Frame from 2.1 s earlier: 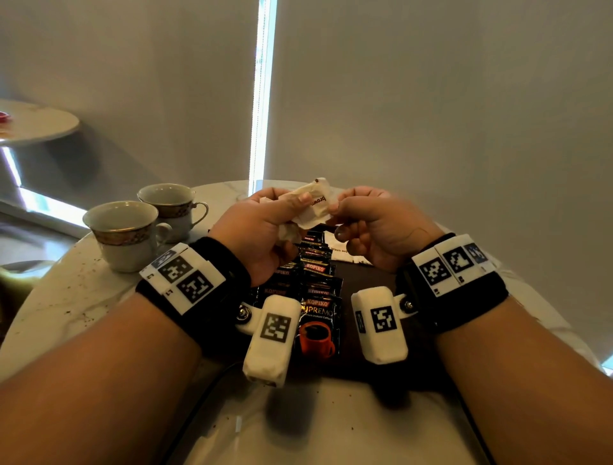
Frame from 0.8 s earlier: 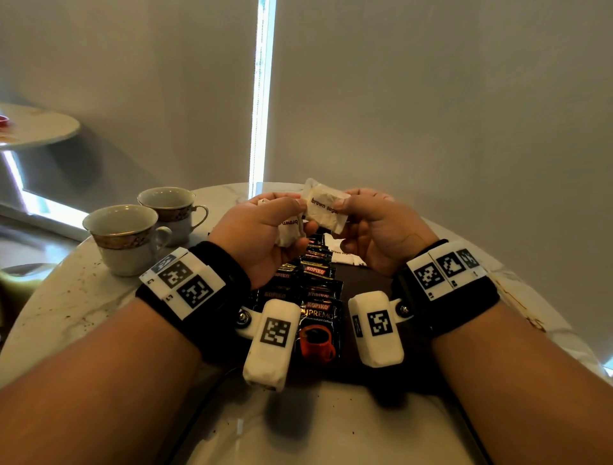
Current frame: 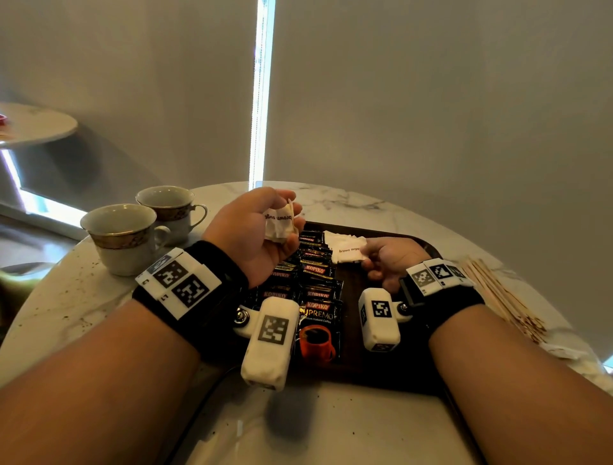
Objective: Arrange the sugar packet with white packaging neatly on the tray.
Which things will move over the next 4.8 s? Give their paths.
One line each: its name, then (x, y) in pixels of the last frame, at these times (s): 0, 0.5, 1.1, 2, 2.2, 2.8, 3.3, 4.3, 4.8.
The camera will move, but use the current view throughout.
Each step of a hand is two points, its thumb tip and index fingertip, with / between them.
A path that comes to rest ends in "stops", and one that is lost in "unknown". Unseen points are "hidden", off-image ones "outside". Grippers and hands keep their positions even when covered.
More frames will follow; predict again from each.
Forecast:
white sugar packet: (349, 249) (345, 253) (344, 256) (347, 262) stops
white sugar packet: (279, 221) (280, 221) (292, 225) (321, 206) (323, 211) (342, 215) (326, 207) (391, 213) (378, 257)
white sugar packet: hidden hidden hidden (291, 233) (290, 234) (286, 230) (289, 231) (285, 223) (283, 222)
left hand: (283, 206)/(295, 197) (283, 209)/(298, 198) (281, 216)/(302, 201) (310, 207)/(304, 202) (311, 205)/(307, 203) (309, 195)/(314, 206) (308, 209)/(309, 199) (278, 214)/(294, 196) (276, 210)/(296, 194)
right hand: (363, 254)/(358, 253) (360, 258)/(353, 248) (360, 253)/(357, 249) (342, 190)/(335, 202) (331, 215)/(336, 208) (346, 193)/(342, 188) (324, 207)/(328, 199) (393, 209)/(390, 214) (386, 255)/(386, 258)

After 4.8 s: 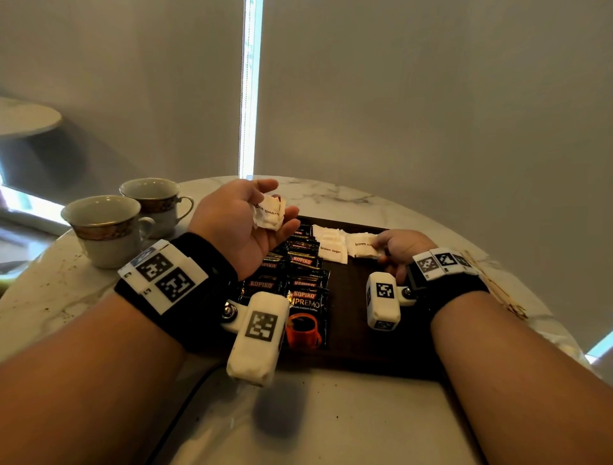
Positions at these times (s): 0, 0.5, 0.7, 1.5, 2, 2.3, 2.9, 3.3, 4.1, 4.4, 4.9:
white sugar packet: (363, 245) (363, 250) (363, 251) (360, 258) (360, 258) (360, 258) (360, 258) (360, 258) (360, 258) (360, 258) hidden
white sugar packet: (269, 212) (272, 214) (271, 214) (286, 209) (297, 206) (303, 203) (317, 205) (306, 192) (302, 204) (307, 201) (345, 235)
left hand: (261, 200)/(281, 184) (262, 203)/(283, 186) (261, 203)/(283, 185) (284, 196)/(291, 179) (295, 194)/(292, 187) (290, 191)/(290, 185) (307, 192)/(305, 199) (297, 203)/(292, 194) (289, 185)/(292, 189) (288, 182)/(292, 188) (269, 196)/(281, 182)
right hand: (374, 246)/(373, 249) (370, 251)/(371, 255) (370, 254)/(370, 258) (382, 233)/(381, 237) (313, 203)/(314, 203) (319, 206)/(315, 200) (328, 189)/(322, 186) (315, 195)/(317, 191) (314, 202)/(310, 199) (318, 193)/(318, 195) (355, 239)/(353, 242)

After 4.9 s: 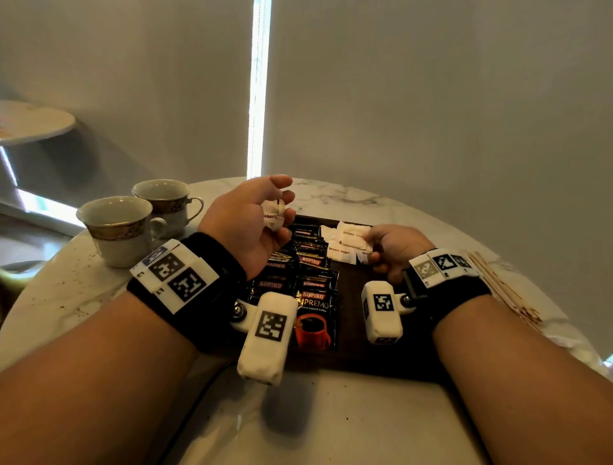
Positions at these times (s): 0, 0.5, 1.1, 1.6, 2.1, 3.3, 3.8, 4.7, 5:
white sugar packet: (354, 236) (345, 249) (344, 253) (342, 254) stops
white sugar packet: (273, 215) (272, 214) (273, 215) (274, 215) (278, 214) (310, 192) (319, 212) (317, 208) (381, 206)
left hand: (278, 197)/(291, 183) (269, 199)/(292, 183) (270, 201)/(294, 185) (270, 202)/(295, 187) (271, 196)/(306, 189) (300, 209)/(286, 182) (312, 203)/(308, 192) (299, 192)/(302, 198) (275, 175)/(287, 181)
right hand: (364, 240)/(362, 243) (354, 251)/(353, 257) (357, 252)/(356, 258) (358, 255)/(355, 249) (362, 236)/(363, 239) (332, 195)/(331, 195) (333, 195)/(328, 192) (329, 193)/(327, 195) (390, 203)/(385, 205)

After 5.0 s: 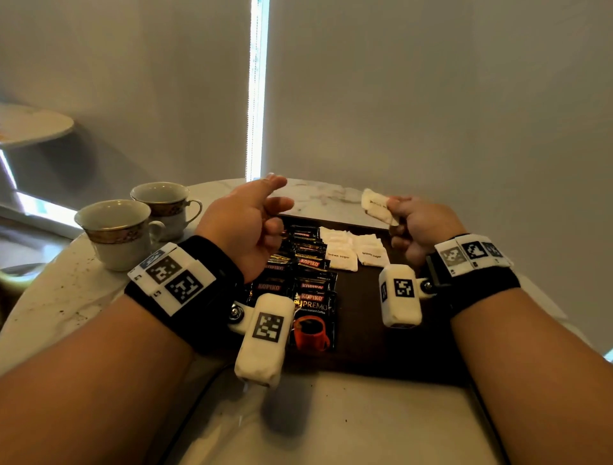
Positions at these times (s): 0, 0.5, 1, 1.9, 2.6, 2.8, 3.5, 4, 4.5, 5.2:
white sugar packet: (379, 207) (375, 255) (373, 258) hidden (374, 263) stops
bunch of white sugar packets: hidden hidden hidden hidden hidden hidden (565, 375) (578, 390) (558, 377) (550, 329)
left hand: (273, 177)/(285, 183) (229, 150)/(290, 185) (231, 154)/(290, 188) (235, 157)/(289, 187) (235, 158)/(290, 187) (244, 158)/(297, 191) (285, 172)/(341, 207) (285, 179)/(336, 214) (284, 180)/(335, 213) (303, 189)/(349, 227)
right hand: (388, 204)/(383, 205) (379, 249)/(375, 251) (379, 255)/(375, 255) (349, 228)/(347, 251) (377, 222)/(371, 245) (380, 213)/(376, 231) (503, 316)/(518, 312) (549, 401)/(535, 338) (542, 408)/(542, 350) (549, 355)/(544, 341)

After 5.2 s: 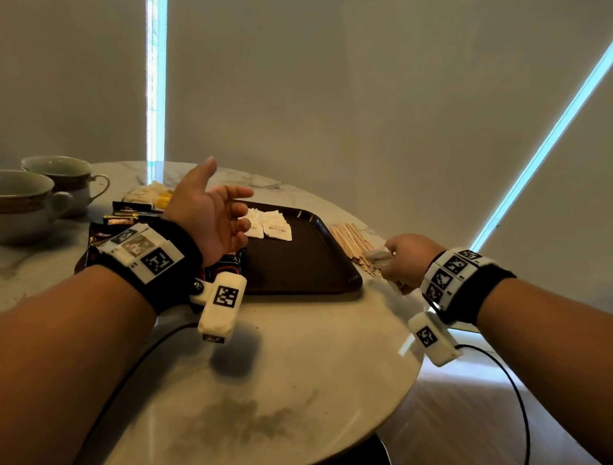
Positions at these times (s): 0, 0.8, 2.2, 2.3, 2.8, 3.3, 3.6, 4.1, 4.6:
bunch of white sugar packets: (382, 258) (217, 195) (237, 198) (232, 204) (223, 192) (211, 193) (221, 204) (217, 205) (216, 205)
left hand: (216, 164)/(254, 195) (210, 160)/(239, 172) (238, 179)/(262, 201) (236, 189)/(252, 192) (231, 187)/(233, 175) (218, 192)/(229, 171) (242, 185)/(244, 189) (231, 184)/(230, 189) (234, 177)/(230, 186)
right hand: (382, 274)/(381, 267) (223, 189)/(222, 164) (226, 225)/(245, 200) (224, 221)/(236, 202) (230, 192)/(244, 200) (243, 193)/(246, 188) (244, 191)/(244, 175) (254, 178)/(246, 177) (244, 184)/(241, 187)

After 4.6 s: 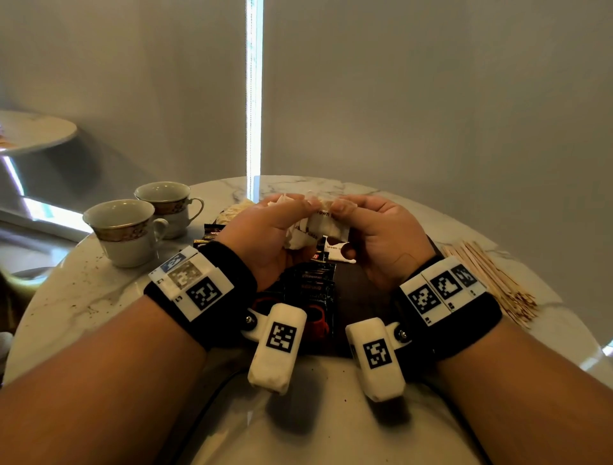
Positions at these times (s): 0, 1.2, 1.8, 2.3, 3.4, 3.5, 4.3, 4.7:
bunch of white sugar packets: (298, 231) (294, 218) (294, 221) (294, 220) (299, 228) (299, 228) (302, 230) (295, 225)
white sugar packet: (328, 220) (343, 249) (341, 251) (343, 255) (343, 260) stops
white sugar packet: hidden hidden hidden hidden (322, 210) (323, 210) (343, 223) (328, 214)
left hand: (319, 197)/(316, 205) (299, 188)/(304, 200) (300, 189)/(306, 201) (299, 189)/(306, 202) (310, 205)/(322, 199) (310, 206)/(322, 199) (325, 200)/(322, 208) (307, 197)/(308, 201)
right hand: (332, 204)/(328, 207) (357, 258)/(346, 249) (354, 258)/(347, 249) (358, 254)/(354, 250) (329, 213)/(329, 215) (330, 215)/(326, 216) (344, 202)/(342, 193) (325, 216)/(326, 209)

